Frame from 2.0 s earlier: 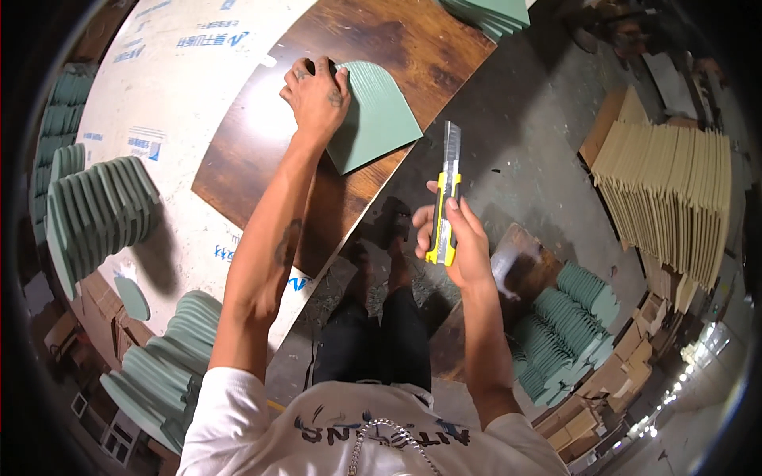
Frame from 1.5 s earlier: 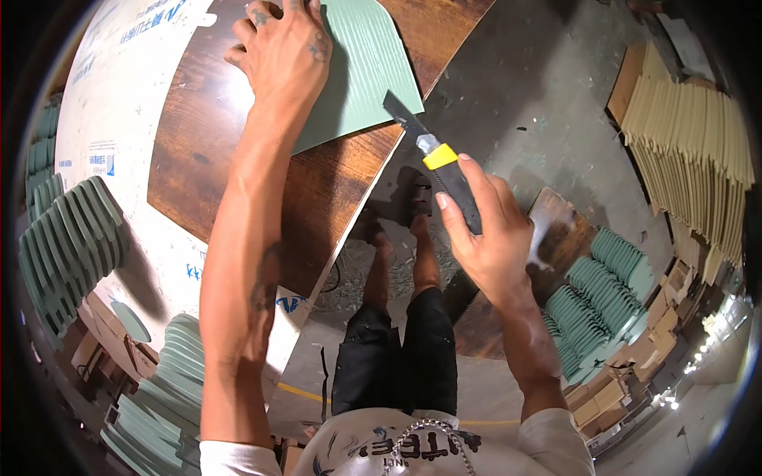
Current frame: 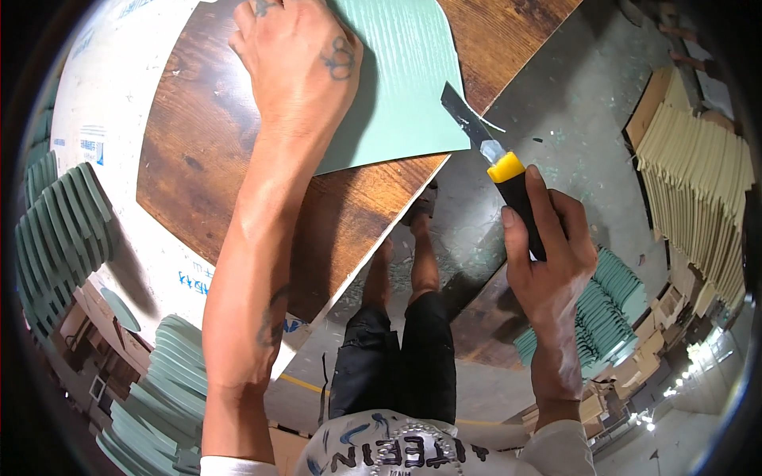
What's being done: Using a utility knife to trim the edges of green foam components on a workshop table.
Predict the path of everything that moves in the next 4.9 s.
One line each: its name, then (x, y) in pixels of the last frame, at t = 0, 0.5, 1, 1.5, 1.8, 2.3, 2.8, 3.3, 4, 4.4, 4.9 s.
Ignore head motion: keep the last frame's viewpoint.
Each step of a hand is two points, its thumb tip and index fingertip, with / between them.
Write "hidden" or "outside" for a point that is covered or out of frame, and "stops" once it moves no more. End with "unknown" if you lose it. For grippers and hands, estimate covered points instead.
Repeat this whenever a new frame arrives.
green arch-shaped foam piece: (387, 81) (397, 85) (386, 73) (348, 76) (345, 78) (322, 60) (335, 43) (335, 33) (325, 27) (328, 28) (398, 79)
yellow and black utility knife: (510, 176) (494, 101) (495, 45) (491, 131) (478, 78) (477, 131) (485, 100) (462, 21) outside hidden (547, 198)
left hand: (317, 22)/outside (327, 34)/outside (344, 15)/outside (309, 27)/(273, 25) (310, 32)/(274, 19) outside (271, 32)/(235, 42) (268, 34)/(234, 42) (279, 31)/(248, 38) (276, 42)/(252, 11) (372, 62)/(284, 31)
right hand: (507, 212)/(526, 169) (500, 137)/(513, 94) (506, 80)/(510, 36) (494, 171)/(511, 123) (485, 114)/(496, 70) (485, 169)/(490, 120) (490, 142)/(502, 93) (476, 51)/(478, 8) outside outside (569, 197)/(525, 179)

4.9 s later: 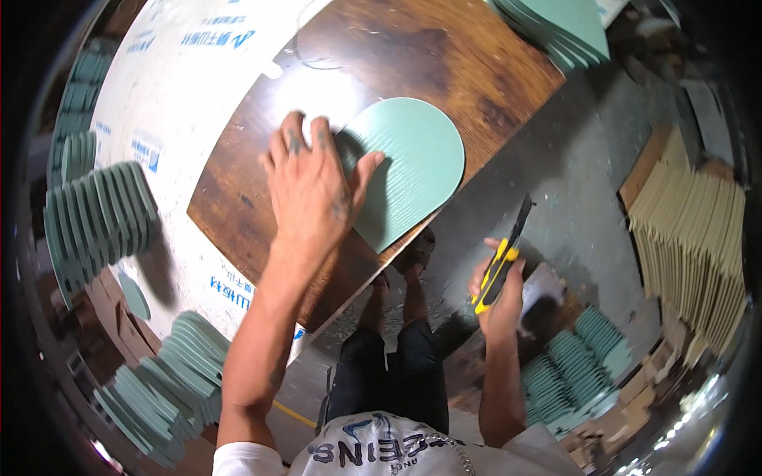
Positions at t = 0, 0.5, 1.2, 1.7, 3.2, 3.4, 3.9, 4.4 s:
green arch-shaped foam piece: (395, 169) (415, 199) (415, 194) (414, 209) (369, 221) (386, 240) stops
yellow and black utility knife: (502, 259) (502, 157) (433, 285) hidden (418, 292) (473, 226) (456, 190) (425, 310)
left hand: (379, 156)/(322, 120) (426, 163)/(449, 133) (426, 155)/(442, 122) (414, 166)/(421, 127) (379, 146)/(364, 141) (427, 183)/(425, 174) (426, 179)/(424, 173) (426, 174)/(422, 164)
right hand: (519, 259)/(487, 244) (505, 167)/(502, 137) (414, 271)/(394, 262) (444, 253)/(429, 236) (420, 288)/(419, 265) (476, 225)/(478, 202) (459, 201)/(460, 180) (399, 316)/(382, 311)

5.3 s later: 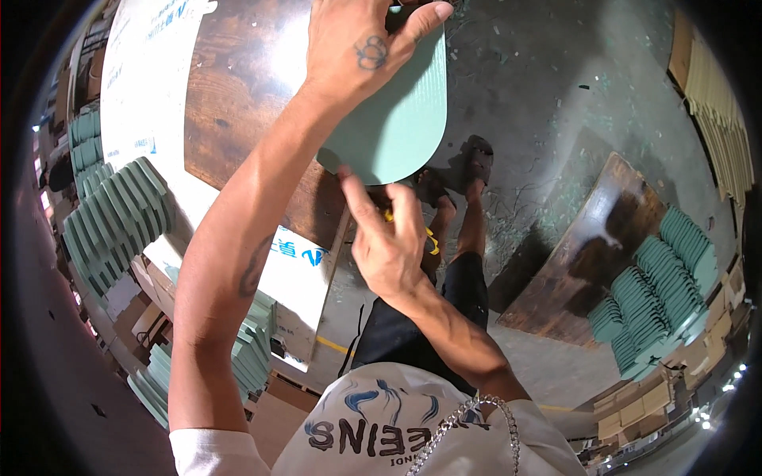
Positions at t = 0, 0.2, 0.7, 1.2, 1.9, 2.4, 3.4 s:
green arch-shaped foam piece: (387, 105) (384, 104) (384, 102) (385, 100) (385, 102) (413, 85) (390, 136)
yellow and black utility knife: (399, 220) (399, 220) (427, 214) (470, 204) (464, 214) (461, 220) (426, 281)
left hand: (443, 11)/(403, 4) (442, 12)/(402, 4) (405, 7)/(385, 10) outside (334, 16)/outside (369, 3)/outside (368, 230)/(371, 211)
right hand: (365, 210)/(340, 176) (363, 207)/(342, 176) (395, 208)/(372, 168) (432, 196)/(391, 172) (474, 32)/(409, 10) (458, 177)/(468, 142) (415, 209)/(414, 194)

